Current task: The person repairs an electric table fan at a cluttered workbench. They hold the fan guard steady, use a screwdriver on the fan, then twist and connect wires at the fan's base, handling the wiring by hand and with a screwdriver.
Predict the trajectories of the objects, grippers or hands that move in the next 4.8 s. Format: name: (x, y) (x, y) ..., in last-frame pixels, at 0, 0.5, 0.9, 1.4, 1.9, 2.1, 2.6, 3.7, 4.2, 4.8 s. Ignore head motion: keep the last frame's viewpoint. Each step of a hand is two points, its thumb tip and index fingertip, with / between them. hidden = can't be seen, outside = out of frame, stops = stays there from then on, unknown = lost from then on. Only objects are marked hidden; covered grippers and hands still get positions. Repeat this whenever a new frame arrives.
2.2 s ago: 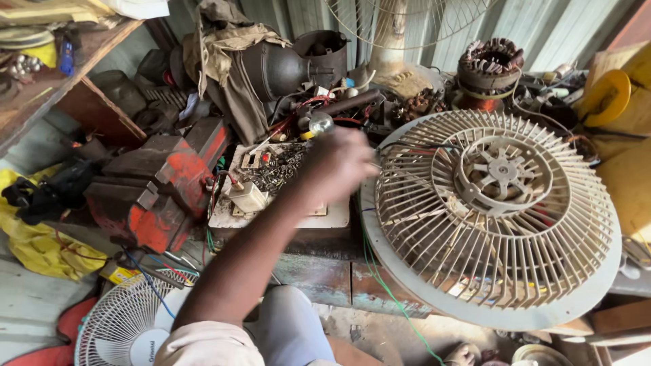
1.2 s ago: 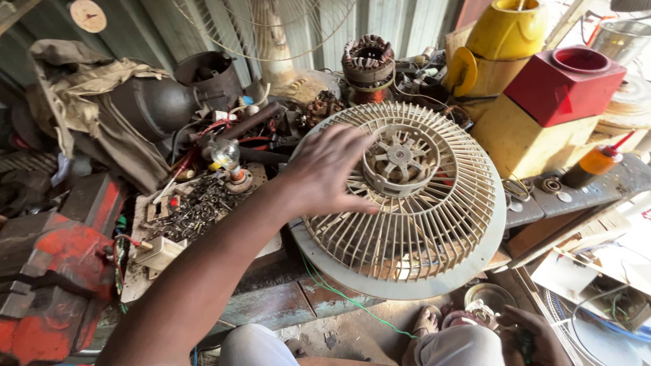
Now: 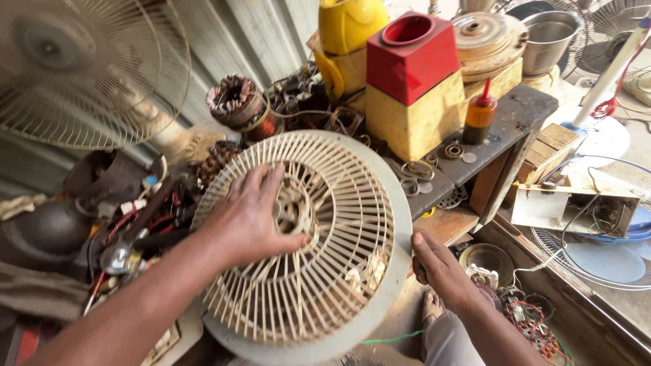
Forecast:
round beige fan guard with motor: (303, 239) (331, 251) (337, 258) (368, 223) (314, 245) (298, 243) (276, 252) (286, 244) (283, 244) (280, 244)
green-handled screwdriver: hidden hidden hidden hidden hidden hidden (514, 342) (450, 268) (446, 264) (436, 254)
left hand: (301, 242)/(275, 164) (302, 282)/(312, 185) (302, 287)/(340, 195) (344, 234)/(380, 158) (303, 245)/(311, 176) (292, 238)/(299, 168) (312, 221)/(267, 163) (320, 240)/(310, 167) stops
right hand: (417, 238)/(406, 247) (442, 308)/(413, 278) (435, 353)/(424, 306) (387, 320)/(389, 303) (362, 346)/(365, 332) (348, 354)/(349, 341) (513, 298)/(503, 289) (444, 276)/(455, 233) (437, 268)/(449, 230) (426, 265)/(438, 223)

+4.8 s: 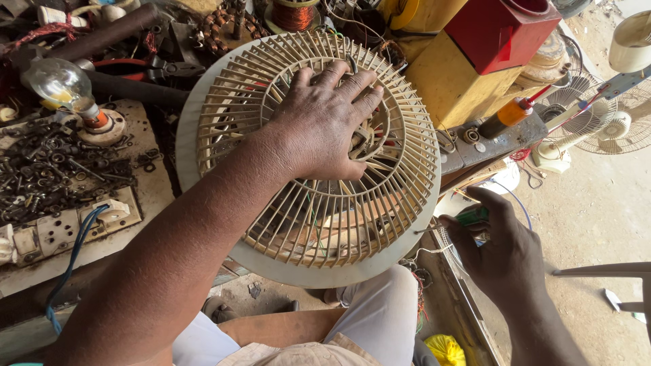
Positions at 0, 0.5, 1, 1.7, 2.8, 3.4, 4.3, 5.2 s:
green-handled screwdriver: (461, 220) (452, 222) (448, 230) (443, 230) hidden hidden hidden hidden
left hand: (354, 172)/(373, 86) (356, 171)/(374, 86) (356, 172)/(371, 87) (353, 170)/(370, 85) (351, 162)/(367, 88) (349, 163)/(368, 85) (347, 172)/(358, 95) (357, 163)/(372, 83)
right hand: (446, 226)/(476, 194) (450, 223)/(462, 205) (456, 238)/(458, 222) (445, 238)/(463, 233) (429, 217)/(440, 214) (426, 209)/(440, 206) (421, 241)/(425, 229) (426, 210)/(424, 202)

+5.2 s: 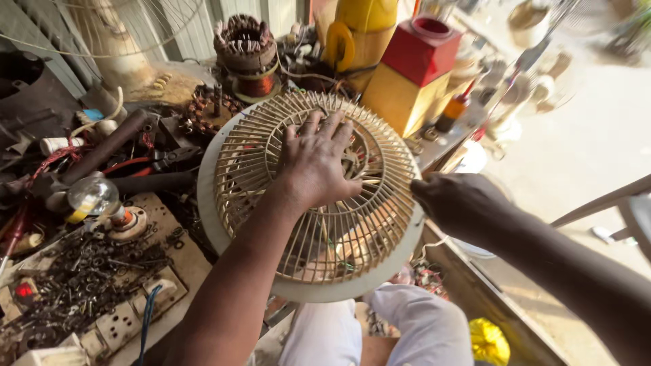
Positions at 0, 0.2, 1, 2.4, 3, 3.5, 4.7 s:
right hand: (422, 199)/(418, 193) (419, 194)/(422, 187) (421, 214)/(416, 194) (435, 209)/(424, 190) (435, 201)/(429, 186) (446, 201)/(451, 189) (446, 205)/(456, 197)

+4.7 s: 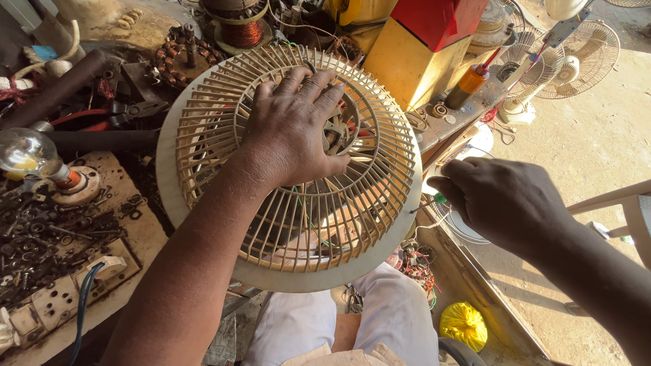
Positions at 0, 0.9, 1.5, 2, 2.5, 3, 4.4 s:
round beige fan guard with motor: (290, 165) (290, 166) (290, 167) (291, 166) (310, 162) (313, 152) (310, 160)
left hand: (341, 163)/(337, 80) (341, 162)/(336, 80) (340, 160)/(335, 80) (339, 160)/(332, 78) (349, 148)/(336, 82) (362, 139)/(340, 75) (317, 301)/(317, 285)
right hand: (441, 194)/(454, 185) (450, 209)/(442, 185) (444, 203)/(448, 176) (463, 202)/(458, 181) (413, 208)/(423, 202) (395, 164)/(401, 171) (335, 272)/(343, 264)

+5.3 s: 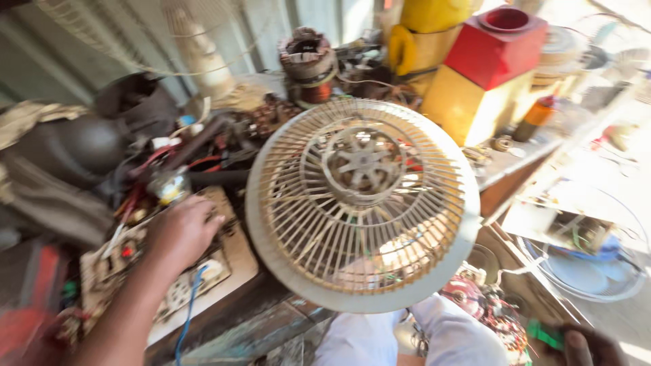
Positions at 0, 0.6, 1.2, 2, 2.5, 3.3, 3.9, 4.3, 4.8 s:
round beige fan guard with motor: (363, 201) (369, 196) (362, 202) (357, 210) (366, 204) (339, 166) (366, 203) (370, 211) (363, 209)
green-handled screwdriver: (541, 331) (501, 204) (455, 143) stops
left hand: (223, 216)/(212, 209) (326, 227)/(309, 137) (370, 220)/(367, 129) (366, 199)/(363, 115) (369, 171)/(345, 98) (319, 112)/(300, 73) (358, 173)/(328, 107) (362, 203)/(341, 130) (369, 207)/(339, 125)
right hand: (565, 322)/(557, 315) (508, 221)/(510, 203) (479, 177)/(485, 159) (417, 304)/(418, 280) (426, 300)/(422, 273) (424, 291)/(418, 263) (440, 294)/(419, 264) (462, 288)/(419, 267) (486, 204)/(471, 200)

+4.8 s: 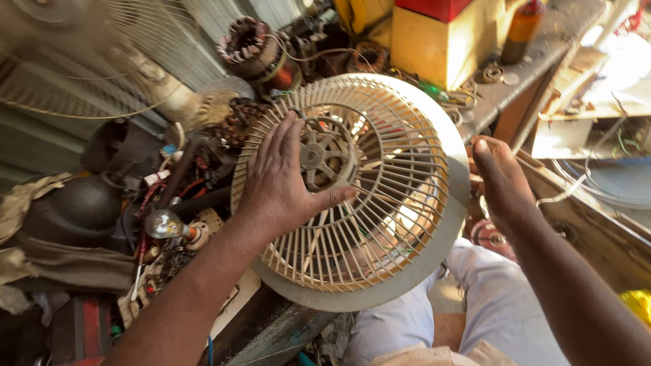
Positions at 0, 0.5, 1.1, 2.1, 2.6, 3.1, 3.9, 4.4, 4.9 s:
round beige fan guard with motor: (351, 191) (366, 178) (364, 180) (369, 175) (364, 173) (377, 167) (350, 186) stops
left hand: (346, 194)/(292, 116) (262, 178)/(232, 170) (283, 234)/(252, 267) (268, 201)/(252, 201) (276, 255)/(263, 238) (337, 333)/(302, 309) (343, 334)/(330, 328) (342, 332)/(333, 332) (338, 334)/(343, 328)
right hand: (483, 149)/(470, 146) (463, 161)/(463, 158) (497, 209)/(493, 190) (474, 233)/(486, 193) (493, 175)/(498, 155) (500, 140)/(491, 142) (449, 299)/(464, 278) (376, 356)/(370, 318) (364, 354)/(355, 330)

